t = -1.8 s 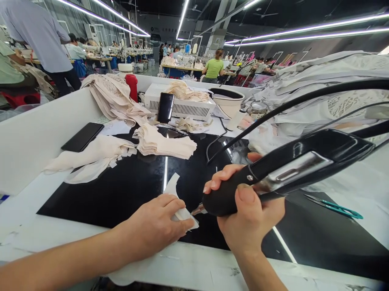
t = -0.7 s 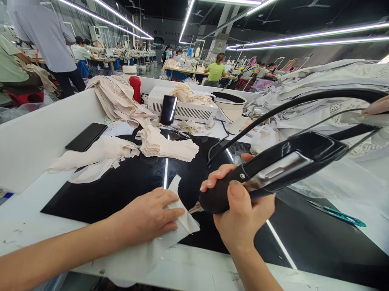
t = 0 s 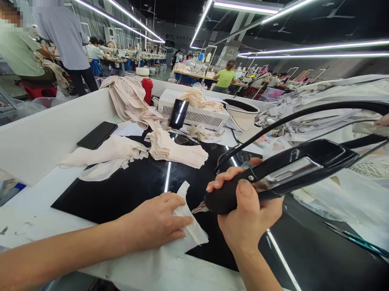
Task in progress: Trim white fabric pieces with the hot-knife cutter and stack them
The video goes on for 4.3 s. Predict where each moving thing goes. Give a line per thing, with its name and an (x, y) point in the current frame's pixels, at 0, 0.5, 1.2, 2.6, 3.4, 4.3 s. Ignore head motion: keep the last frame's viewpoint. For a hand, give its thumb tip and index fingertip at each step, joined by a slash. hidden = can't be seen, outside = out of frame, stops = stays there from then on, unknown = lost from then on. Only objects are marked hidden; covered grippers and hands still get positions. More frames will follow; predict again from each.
black hot-knife cutter: (277, 175) (263, 178) (251, 180) (242, 166) (267, 167) (265, 176)
white fabric piece: (184, 228) (189, 232) (177, 232) (178, 233) (175, 238) (172, 233)
teal thread snips: (360, 242) (360, 242) (360, 242) (360, 242) (360, 242) (344, 231)
left hand: (185, 233)/(191, 221) (189, 243)/(191, 222) (175, 202)/(180, 206) (174, 227)/(185, 214) (186, 211)/(187, 212) (182, 209)/(180, 207)
right hand: (235, 171)/(252, 162) (234, 175)/(246, 163) (230, 180)/(242, 177) (217, 164)/(228, 166) (248, 171)/(260, 161) (321, 222)/(326, 218)

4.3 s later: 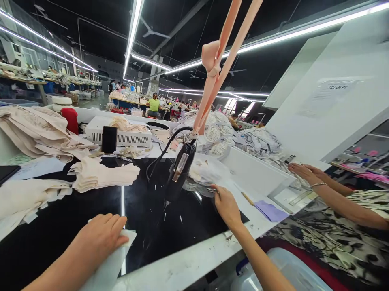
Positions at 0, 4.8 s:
white fabric piece: (112, 264) outside
teal thread snips: (212, 189) (155, 236)
left hand: (121, 230)/(120, 229) (137, 261)/(137, 262)
right hand: (206, 188)/(208, 185) (147, 237)/(144, 249)

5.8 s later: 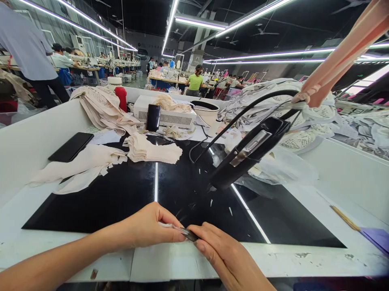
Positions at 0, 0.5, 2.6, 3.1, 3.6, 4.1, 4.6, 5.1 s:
white fabric piece: (157, 260) (158, 262) hidden (193, 234) (143, 222) (132, 194) (137, 179) (160, 147)
teal thread snips: (190, 235) (190, 236) hidden (242, 194) stops
left hand: (188, 240)/(188, 243) (187, 239)/(186, 246) (195, 268)/(197, 263) (192, 241)/(190, 239) (145, 193)/(140, 198) (135, 160)/(127, 167) (140, 151)/(133, 156) (143, 136)/(144, 140)

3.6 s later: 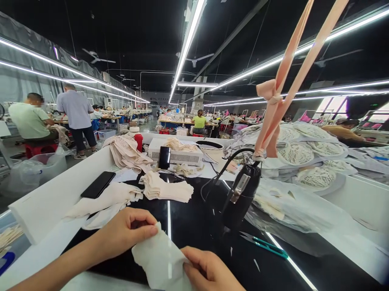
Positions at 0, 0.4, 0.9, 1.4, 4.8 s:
white fabric piece: (161, 260) (149, 231) (153, 217) (171, 185) (169, 187)
left hand: (161, 230)/(156, 238) (153, 197)/(144, 204) (156, 189)/(148, 193) (156, 175)/(157, 178) (152, 225)/(146, 226)

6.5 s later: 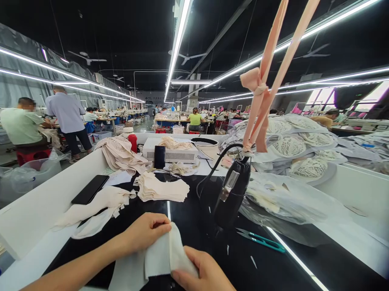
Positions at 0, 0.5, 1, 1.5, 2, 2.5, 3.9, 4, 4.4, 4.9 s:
black hot-knife cutter: (232, 192) (232, 192) (234, 189) (208, 186) (198, 182) (196, 183) (197, 183) (197, 183) (197, 184) (194, 185)
white fabric piece: (155, 259) (179, 256) (182, 277) (179, 286) (178, 288) (175, 286) (177, 290) outside stops
left hand: (172, 227)/(170, 234) (173, 259)/(179, 262) (175, 267)/(184, 275) (178, 260)/(184, 268) (182, 258)/(185, 268) (179, 254)/(186, 259) stops
right hand: (171, 277)/(180, 275) (206, 283)/(206, 281) (221, 204)/(226, 189) (195, 189)/(207, 186) (194, 188)/(201, 177) (192, 192)/(197, 183) (191, 190)/(199, 180) (191, 190)/(200, 180) (188, 191)/(197, 183) (185, 192)/(194, 186)

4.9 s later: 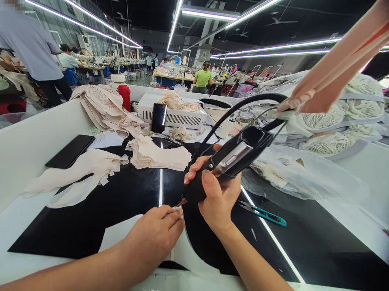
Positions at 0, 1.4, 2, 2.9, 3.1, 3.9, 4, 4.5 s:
black hot-knife cutter: (228, 164) (291, 197) (292, 198) (297, 206) (301, 207) (269, 183) (263, 183) (284, 186)
white fabric piece: (170, 252) (135, 218) (135, 217) (134, 215) (133, 214) (136, 212) stops
left hand: (175, 222)/(182, 221) (190, 254)/(190, 234) (188, 252)/(188, 232) (186, 245)/(187, 234) (181, 232)/(184, 233) (178, 224)/(178, 233) stops
right hand: (199, 166)/(211, 159) (249, 200)/(257, 181) (253, 201)/(257, 180) (247, 203)/(264, 180) (251, 206)/(267, 180) (230, 186)/(248, 163) (223, 185)/(241, 165) (238, 186)/(254, 168)

